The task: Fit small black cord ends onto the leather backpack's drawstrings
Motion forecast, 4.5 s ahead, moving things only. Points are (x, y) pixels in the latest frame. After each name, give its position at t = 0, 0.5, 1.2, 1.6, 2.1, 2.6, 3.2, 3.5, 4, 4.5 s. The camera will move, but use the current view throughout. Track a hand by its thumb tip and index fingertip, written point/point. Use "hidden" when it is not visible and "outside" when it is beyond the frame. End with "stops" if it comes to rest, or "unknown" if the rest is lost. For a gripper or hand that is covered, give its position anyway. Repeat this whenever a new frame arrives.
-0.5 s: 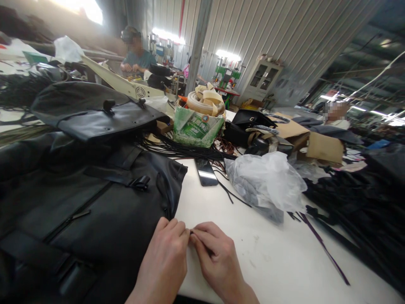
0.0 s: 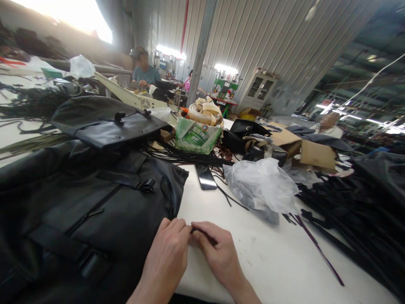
black drawstring cord: hidden (189, 223) (180, 241) (177, 247) (175, 246) (178, 237) (177, 238) (176, 238) (173, 237) (174, 231)
small black cord end: (192, 229) (190, 221) (177, 214) (177, 215) (175, 213) (170, 210) (176, 215) (175, 216) (177, 216) (173, 212)
left hand: (186, 232)/(193, 242) (185, 225)/(193, 225) (180, 215)/(183, 216) (181, 216)/(187, 219) (179, 216)/(179, 229) (172, 210)/(177, 211) (177, 216)/(181, 211) (176, 218)/(184, 210) (175, 217)/(184, 215) (172, 215)/(181, 210)
right hand: (196, 234)/(190, 228) (193, 222)/(188, 219) (183, 222)/(177, 221) (186, 223)/(180, 226) (184, 226)/(179, 222) (188, 227)/(185, 228) (186, 220)/(181, 211) (180, 219)/(176, 218) (189, 206)/(188, 214) (170, 190)/(172, 192)

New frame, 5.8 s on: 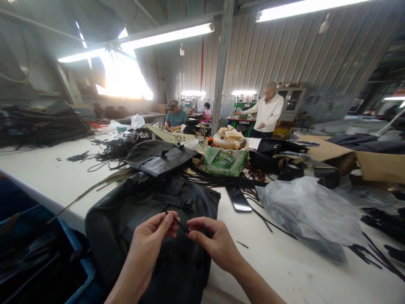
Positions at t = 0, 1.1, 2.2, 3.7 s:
black drawstring cord: (185, 231) (181, 240) (181, 243) (177, 247)
small black cord end: (175, 220) (158, 224) (162, 226) (167, 232)
left hand: (176, 214)/(177, 215) (156, 221)/(159, 215) (164, 219)/(168, 219) (166, 219)/(165, 216)
right hand: (189, 233)/(186, 226) (204, 213)/(201, 209) (195, 226)/(194, 212) (186, 242)/(185, 227)

